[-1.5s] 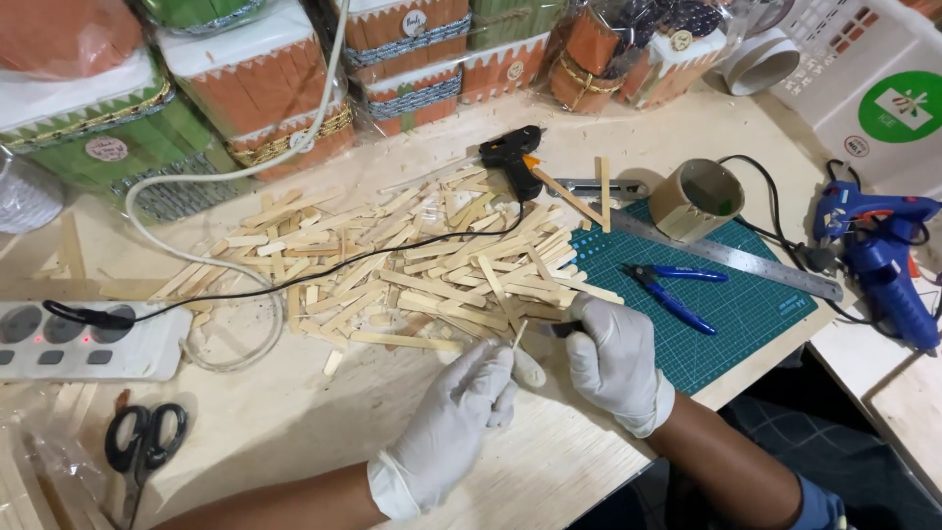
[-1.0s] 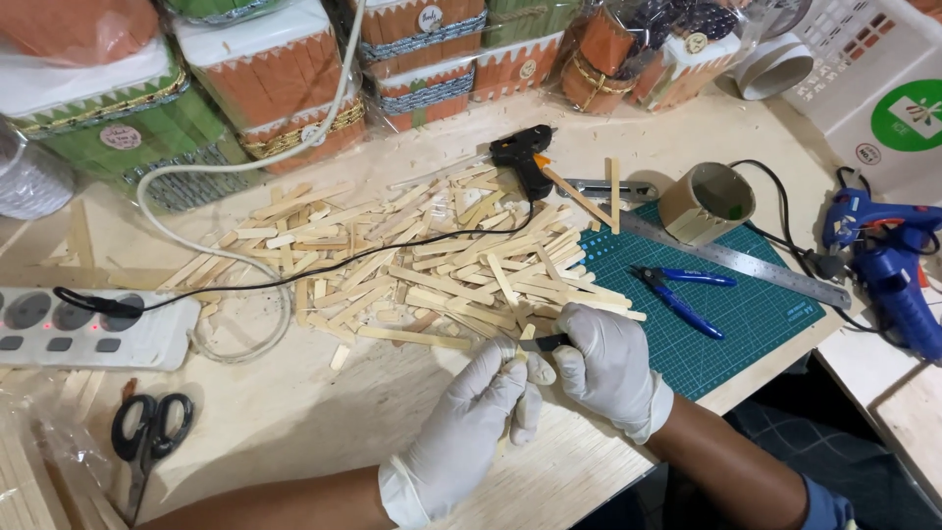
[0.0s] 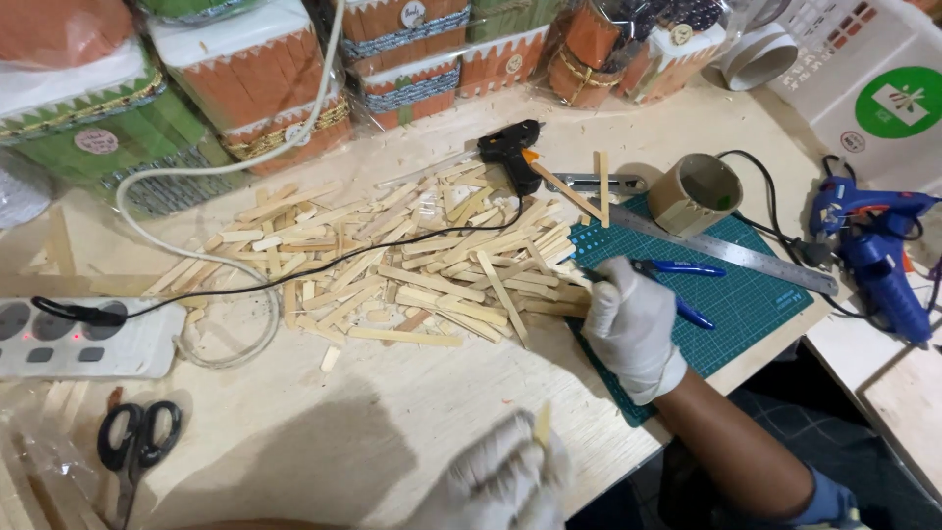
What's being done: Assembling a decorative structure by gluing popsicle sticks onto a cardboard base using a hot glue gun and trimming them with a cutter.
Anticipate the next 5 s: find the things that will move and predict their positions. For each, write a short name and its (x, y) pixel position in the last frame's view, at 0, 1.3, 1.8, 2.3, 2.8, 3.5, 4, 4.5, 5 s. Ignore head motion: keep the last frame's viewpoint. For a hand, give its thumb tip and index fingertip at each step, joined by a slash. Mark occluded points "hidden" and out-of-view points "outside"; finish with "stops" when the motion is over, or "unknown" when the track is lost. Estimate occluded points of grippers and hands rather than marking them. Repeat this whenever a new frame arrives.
pointed wooden popsicle stick: (540, 434) (516, 424) (532, 417) (520, 385) (507, 421) (510, 366) (507, 368) (516, 387) (524, 405)
black and yellow utility knife: (592, 275) (548, 368) (578, 309) (580, 306) (568, 307) (553, 353) (544, 354) (548, 367) (573, 305)
left hand: (531, 448)/(561, 449) (526, 401)/(537, 424) (530, 439)/(554, 422) (524, 396)/(531, 416) (501, 371)/(550, 415) (508, 371)/(530, 386) (512, 374)/(530, 390) (521, 406)/(533, 425) (520, 406)/(541, 428)
right hand: (606, 291)/(599, 289) (557, 379)/(546, 367) (595, 324)/(585, 324) (590, 322)/(582, 330) (577, 318)/(571, 329) (556, 363)/(551, 351) (547, 367)/(545, 348) (556, 370)/(546, 353) (580, 317)/(578, 318)

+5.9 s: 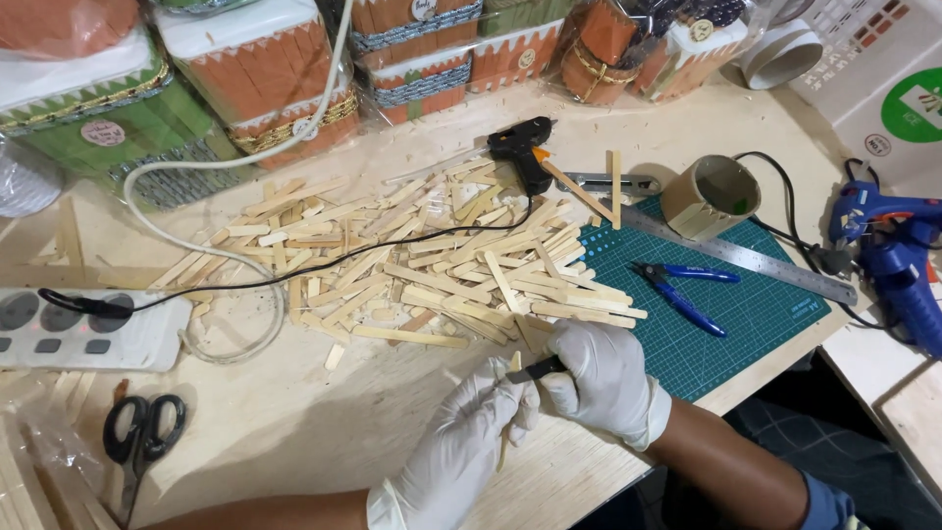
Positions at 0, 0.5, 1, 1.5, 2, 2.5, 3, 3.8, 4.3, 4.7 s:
pointed wooden popsicle stick: (509, 405) (519, 434) (522, 376) (510, 375) (493, 407) (513, 432) (511, 436) (521, 453) (528, 386) (524, 362)
black and yellow utility knife: (546, 367) (550, 373) (582, 289) (563, 331) (539, 340) (546, 358) (576, 358) (559, 379) (585, 302) (579, 343)
left hand: (510, 390)/(519, 372) (525, 396)/(527, 423) (526, 386)/(541, 409) (526, 363)/(540, 359) (508, 355)/(533, 378) (524, 385)/(539, 409) (532, 397)/(543, 422) (537, 407)/(546, 444) (527, 393)/(545, 420) (529, 370)/(542, 377)
right hand: (554, 381)/(554, 356) (543, 381)/(550, 350) (589, 301)/(592, 305) (535, 338)/(532, 337) (550, 348)/(559, 346) (558, 367)/(563, 354) (595, 366)/(568, 363) (573, 387)/(551, 371) (599, 313)/(589, 326) (538, 350)/(538, 349)

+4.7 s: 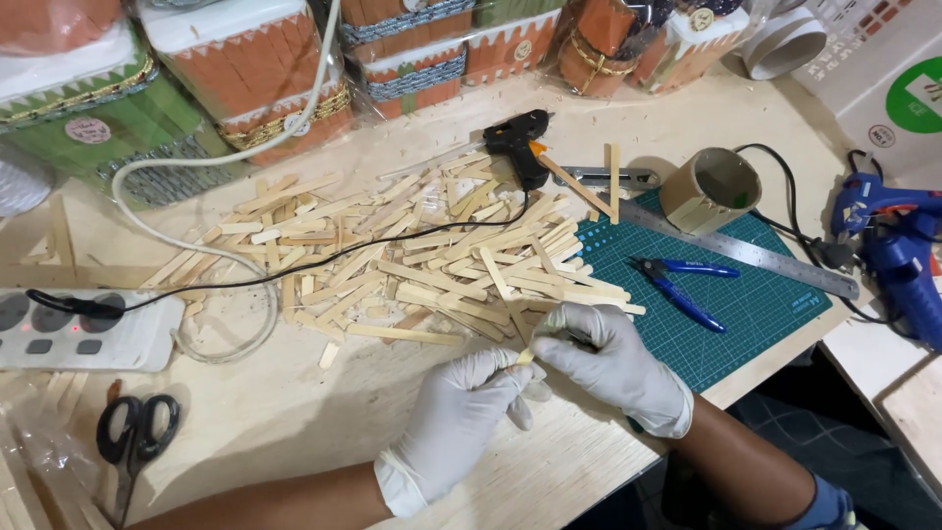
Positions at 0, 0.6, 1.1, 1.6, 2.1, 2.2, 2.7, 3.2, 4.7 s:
pointed wooden popsicle stick: (521, 361) (558, 361) (447, 325) (460, 333) (473, 345) (473, 344) (470, 331) (488, 330) (521, 394)
black and yellow utility knife: (577, 342) (633, 323) (646, 355) (635, 362) (652, 363) (697, 335) (632, 239) stops
blue-handled flush cutters: (676, 283) (676, 283) (676, 283) (676, 283) (676, 283) (676, 283) (676, 283) (684, 294) (568, 448)
left hand: (526, 369)/(540, 375) (533, 383)/(537, 384) (442, 368)/(451, 360) (448, 373)/(458, 379) (454, 380)/(465, 386) (456, 380)/(467, 391) (445, 370)/(461, 377) (463, 376)/(477, 380) (490, 410)/(487, 420)
right hand: (535, 349)/(536, 347) (599, 322)/(596, 326) (658, 371)/(620, 341) (638, 374)/(611, 374) (647, 385)/(628, 370) (685, 357)/(669, 328) (672, 242)/(655, 230) (669, 324)/(710, 269) (577, 467)/(579, 504)

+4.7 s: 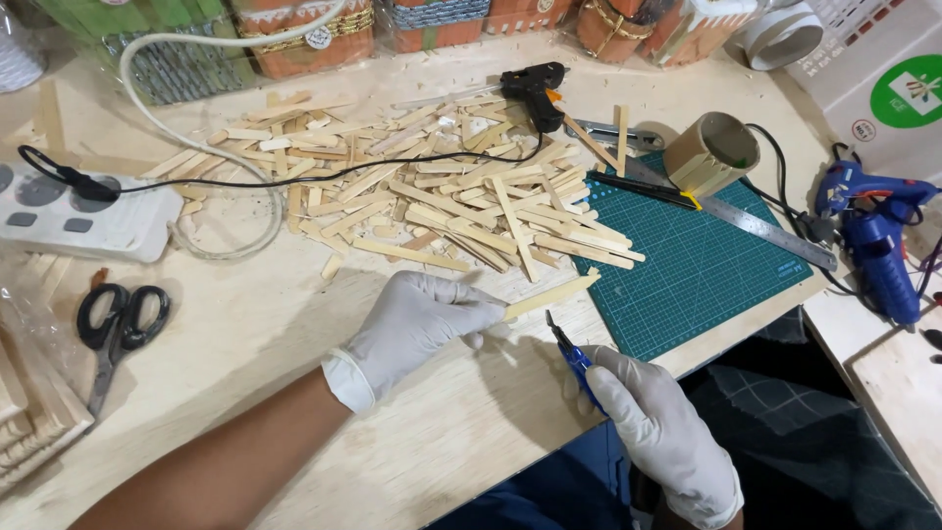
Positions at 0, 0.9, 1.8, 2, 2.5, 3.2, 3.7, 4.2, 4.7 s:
pointed wooden popsicle stick: (536, 300) (536, 309) (554, 284) (552, 294) (538, 298) (537, 312) stops
blue-handled flush cutters: (575, 361) (566, 356) (572, 333) (572, 337) (555, 344) (548, 361) (548, 362) (553, 369) (562, 374)
left hand: (504, 315)/(499, 325) (500, 323)/(504, 324) (471, 286)/(488, 313) (504, 314)/(504, 266) (512, 318)/(520, 297) (509, 320)/(520, 335) (504, 324)/(516, 350) (505, 322)/(504, 374) (509, 328)/(520, 359)
right hand: (588, 367)/(583, 413) (579, 375)/(590, 403) (573, 351)/(549, 351) (572, 353)/(546, 339) (553, 363)/(549, 329) (562, 384)/(524, 351) (559, 382)/(524, 355) (537, 389)/(557, 360) (549, 390)/(560, 375)

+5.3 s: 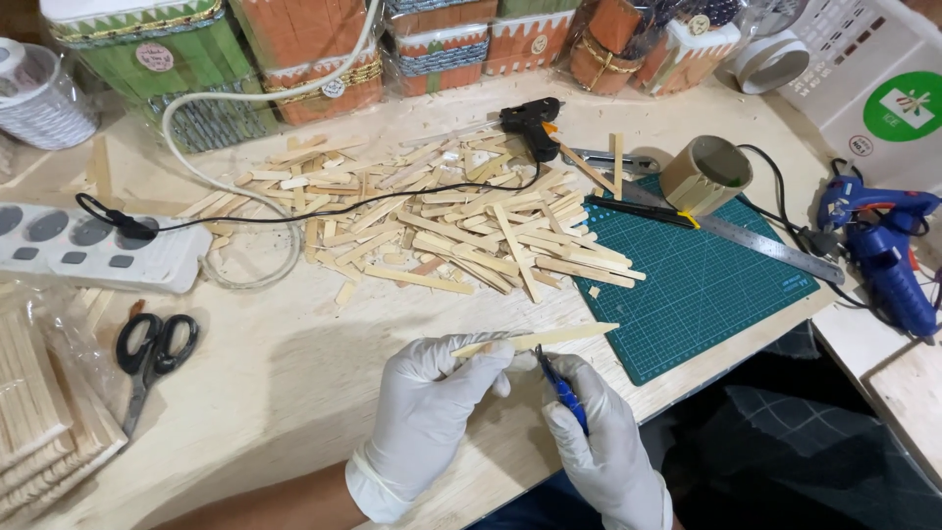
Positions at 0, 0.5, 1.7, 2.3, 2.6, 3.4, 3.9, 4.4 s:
pointed wooden popsicle stick: (536, 339) (543, 306) (526, 303) (528, 312) (526, 313) (537, 321) (499, 282) (532, 321)
blue-handled flush cutters: (562, 389) (568, 358) (555, 355) (556, 365) (556, 366) (561, 371) (546, 353) (603, 310)
left hand: (509, 346)/(515, 383) (402, 281)/(450, 284) (496, 310)/(509, 324) (502, 322)/(502, 362) (499, 323)/(494, 369) (507, 333)/(491, 387) (471, 304)/(487, 307) (489, 332)/(497, 336)
right hand: (550, 407)/(545, 359) (559, 368)/(541, 359) (540, 364)/(537, 347) (544, 377)/(529, 360) (541, 375)/(532, 367) (544, 369)/(548, 384) (537, 366)/(544, 336) (585, 329)/(573, 305)

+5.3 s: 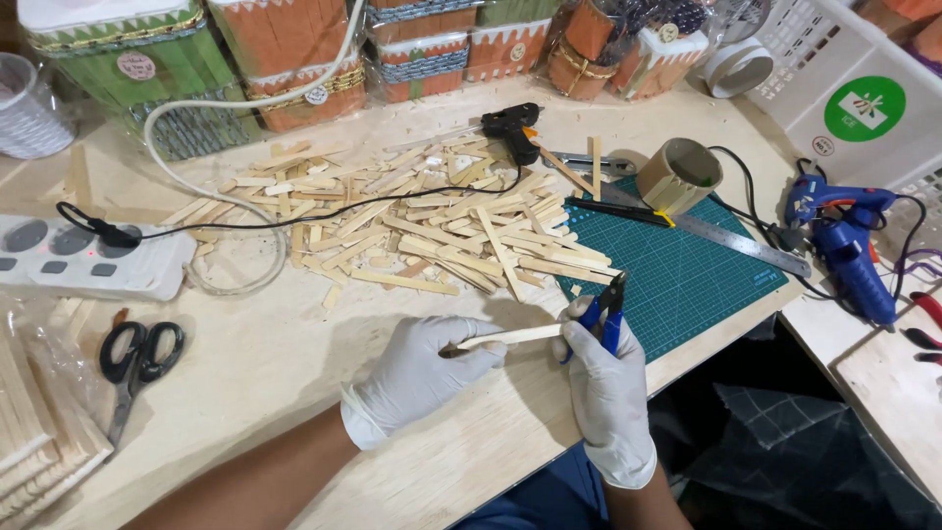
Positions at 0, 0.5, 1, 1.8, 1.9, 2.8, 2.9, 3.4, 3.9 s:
pointed wooden popsicle stick: (523, 334) (515, 309) (489, 292) (494, 301) (494, 302) (491, 304) (488, 304) (493, 309) (492, 321)
blue-handled flush cutters: (602, 312) (614, 320) (540, 341) (532, 343) (533, 344) (528, 345) (528, 345) (528, 344) (531, 353)
left hand: (499, 350)/(506, 338) (484, 325)/(492, 332) (462, 316)/(474, 310) (467, 321)/(465, 333) (466, 320)/(465, 332) (460, 318)/(461, 319) (460, 318)/(453, 334) (457, 325)/(469, 325) (458, 335)/(472, 331)
right hand: (566, 325)/(573, 313) (599, 324)/(595, 300) (530, 350)/(542, 349) (523, 352)/(523, 326) (522, 353)/(519, 326) (511, 350)/(520, 356) (511, 351)/(519, 355) (518, 354)/(514, 341) (508, 354)/(523, 354)

